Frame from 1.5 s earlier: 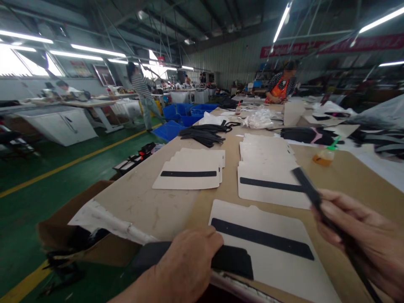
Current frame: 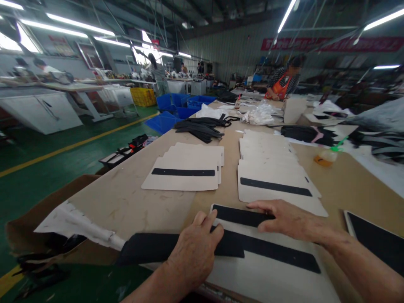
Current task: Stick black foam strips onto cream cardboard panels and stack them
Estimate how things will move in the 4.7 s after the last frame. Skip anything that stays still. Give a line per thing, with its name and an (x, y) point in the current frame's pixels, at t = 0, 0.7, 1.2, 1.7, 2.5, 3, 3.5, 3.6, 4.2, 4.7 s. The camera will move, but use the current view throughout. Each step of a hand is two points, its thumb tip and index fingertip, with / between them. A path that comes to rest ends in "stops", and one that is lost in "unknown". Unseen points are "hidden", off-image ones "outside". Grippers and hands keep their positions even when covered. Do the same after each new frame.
bundle of black foam strips: (180, 247) (180, 239) (181, 237) (180, 235) (174, 231) (194, 219) (211, 210) (213, 206) (192, 259) (234, 266)
black foam strip: (260, 221) (254, 221) (252, 219) (248, 218) (253, 217) (326, 228) outside outside stops
cream cardboard panel: (265, 259) (265, 259) (265, 259) (265, 259) (262, 256) (353, 274) outside (403, 261) stops
cream cardboard panel: (278, 189) (278, 189) (278, 189) (278, 189) (278, 189) (278, 189) (278, 189) (278, 189) (270, 241) (265, 262)
left hand: (207, 244)/(221, 228) (198, 242)/(217, 225) (198, 242)/(217, 226) (207, 231)/(226, 212) (198, 235)/(216, 216) unknown
right hand: (260, 226)/(246, 210) (305, 233)/(306, 230) (301, 229)/(303, 226) (308, 239)/(284, 226) (332, 263)/(311, 238) (365, 247)/(361, 222) outside (385, 230)/(384, 217) (315, 298)/(306, 274) (293, 265)/(269, 239)

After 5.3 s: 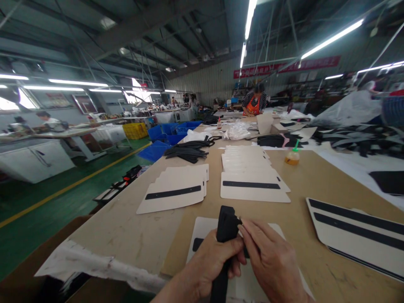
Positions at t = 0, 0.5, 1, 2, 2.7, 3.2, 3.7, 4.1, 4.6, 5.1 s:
bundle of black foam strips: (223, 252) (223, 238) (219, 271) (170, 265) (171, 264) (164, 260) (165, 259) (167, 257) (164, 256) (171, 248)
black foam strip: (232, 231) (240, 235) (270, 230) (235, 229) (244, 231) (238, 231) (236, 228) stops
left hand: (247, 236)/(244, 258) (247, 242)/(245, 260) (233, 292)/(227, 287) (196, 254)/(205, 242) (191, 259)/(205, 241) (185, 258)/(204, 239) (184, 261)/(204, 240) (183, 260)/(205, 239) (190, 249)/(207, 229) (197, 238)/(215, 224)
right hand: (245, 233)/(239, 222) (259, 221)/(255, 224) (293, 203)/(288, 205) (217, 223)/(214, 227) (255, 231)/(246, 221) (273, 230)/(274, 229) (273, 225)/(278, 228) (272, 224)/(277, 227) (273, 226)/(273, 230) (269, 240)/(247, 223)

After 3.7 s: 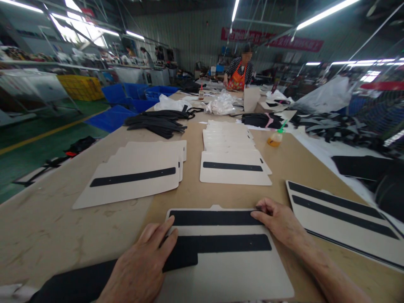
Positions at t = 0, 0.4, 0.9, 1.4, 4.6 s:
bundle of black foam strips: (119, 271) (120, 269) (114, 273) (127, 258) hidden
left hand: (148, 266)/(176, 233) (146, 266)/(177, 233) (156, 253)/(181, 223) (167, 237)/(192, 215) unknown
right hand: (255, 212)/(260, 214) (254, 211)/(259, 213) (255, 212)/(254, 216) (251, 229)/(228, 210) (321, 228)/(309, 239)

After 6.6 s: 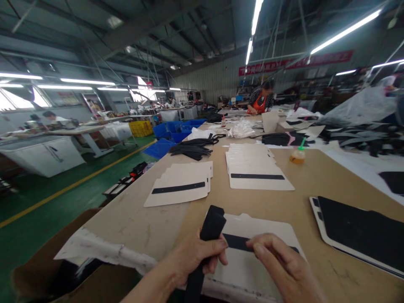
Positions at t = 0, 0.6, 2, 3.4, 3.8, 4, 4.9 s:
bundle of black foam strips: (203, 252) (223, 252) (182, 250) (177, 245) (179, 244) (179, 243) (190, 236)
black foam strip: hidden (236, 231) (259, 227) (250, 233) (248, 232) (247, 232) (239, 227)
left hand: (230, 243)/(225, 254) (248, 242)/(242, 253) (204, 246)/(214, 237) (197, 247)/(213, 232) (197, 247)/(212, 232) (197, 247)/(213, 232) (203, 235)/(216, 219)
right hand: (258, 246)/(249, 243) (244, 242)/(241, 234) (226, 214)/(226, 219) (284, 229)/(285, 232) (284, 227)/(285, 228) (285, 228)/(286, 225) (299, 244)/(275, 223)

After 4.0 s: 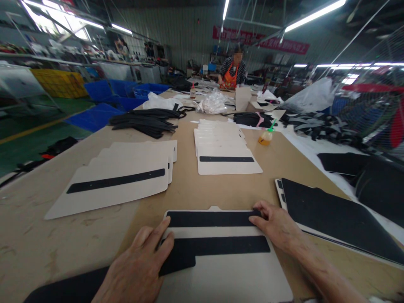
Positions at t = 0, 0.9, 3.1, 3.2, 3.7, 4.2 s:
bundle of black foam strips: (115, 274) (136, 256) (171, 208) (180, 202) (160, 262) outside
black foam strip: (213, 219) (203, 214) (304, 189) stops
cream cardboard panel: (227, 161) (227, 161) (227, 161) (229, 162) (227, 201) (218, 250)
left hand: (148, 268)/(173, 237) (158, 248)/(179, 219) (205, 183)/(203, 184) (211, 178)/(207, 179) (188, 240)/(198, 223) outside/(184, 283)
right hand: (254, 217)/(255, 214) (268, 234)/(245, 213) (287, 181)/(287, 169) (267, 176)/(267, 164) (255, 221)/(254, 217) unknown

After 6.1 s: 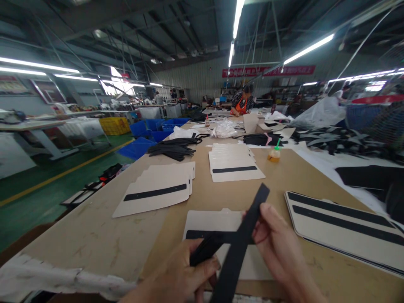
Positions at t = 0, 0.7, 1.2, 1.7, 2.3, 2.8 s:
bundle of black foam strips: (193, 261) (160, 256) (161, 256) (161, 255) (151, 255) (156, 252)
black foam strip: (240, 244) (233, 217) (227, 217) (226, 215) (227, 218) (226, 218)
left hand: (217, 262)/(213, 268) (189, 245)/(198, 233) (187, 245)/(196, 233) (187, 247)/(196, 233) (181, 249)/(196, 230) (180, 249)/(196, 230)
right hand: (262, 205)/(258, 210) (209, 211)/(207, 212) (204, 215)/(201, 217) (219, 219)/(213, 212) (260, 215)/(261, 215) (260, 213)/(262, 213)

